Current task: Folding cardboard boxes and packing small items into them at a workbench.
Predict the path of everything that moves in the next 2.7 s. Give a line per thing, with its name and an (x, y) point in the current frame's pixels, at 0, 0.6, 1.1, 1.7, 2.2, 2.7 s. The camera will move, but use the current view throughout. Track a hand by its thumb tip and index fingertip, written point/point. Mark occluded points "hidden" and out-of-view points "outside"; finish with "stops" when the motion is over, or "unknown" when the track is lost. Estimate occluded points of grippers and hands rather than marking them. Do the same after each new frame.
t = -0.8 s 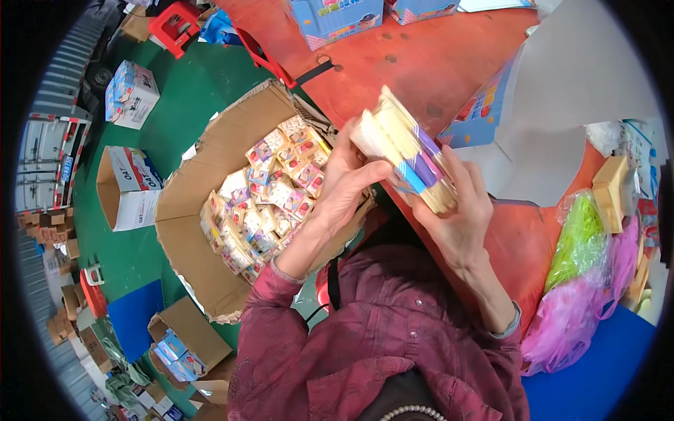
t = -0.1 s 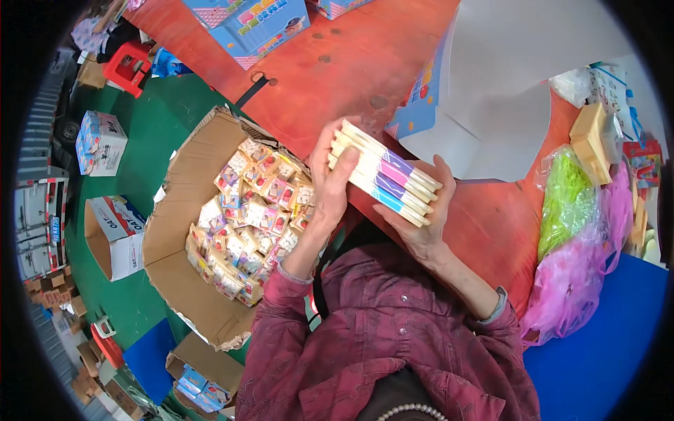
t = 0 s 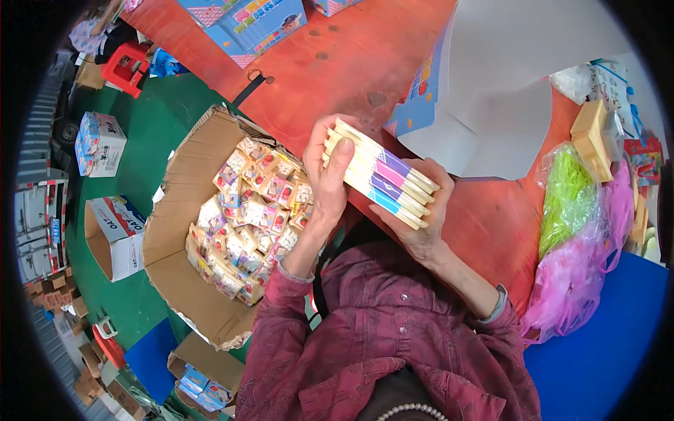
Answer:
stack of snack packets with colored bands: (379, 175) (384, 166) (384, 165) (385, 164) (386, 163) (389, 172)
snack packet with yellow band: hidden (308, 210) (314, 209) (293, 223) (301, 219) (301, 219)
left hand: (343, 138)/(351, 121) (261, 178)/(261, 173) (312, 226)/(306, 214) (278, 232)/(277, 218) (275, 224)/(273, 212) (298, 210)/(307, 197)
right hand: (371, 208)/(425, 157) (379, 201)/(420, 163) (380, 201)/(423, 161) (383, 200)/(424, 161) (383, 200)/(424, 159) (389, 212)/(433, 170)

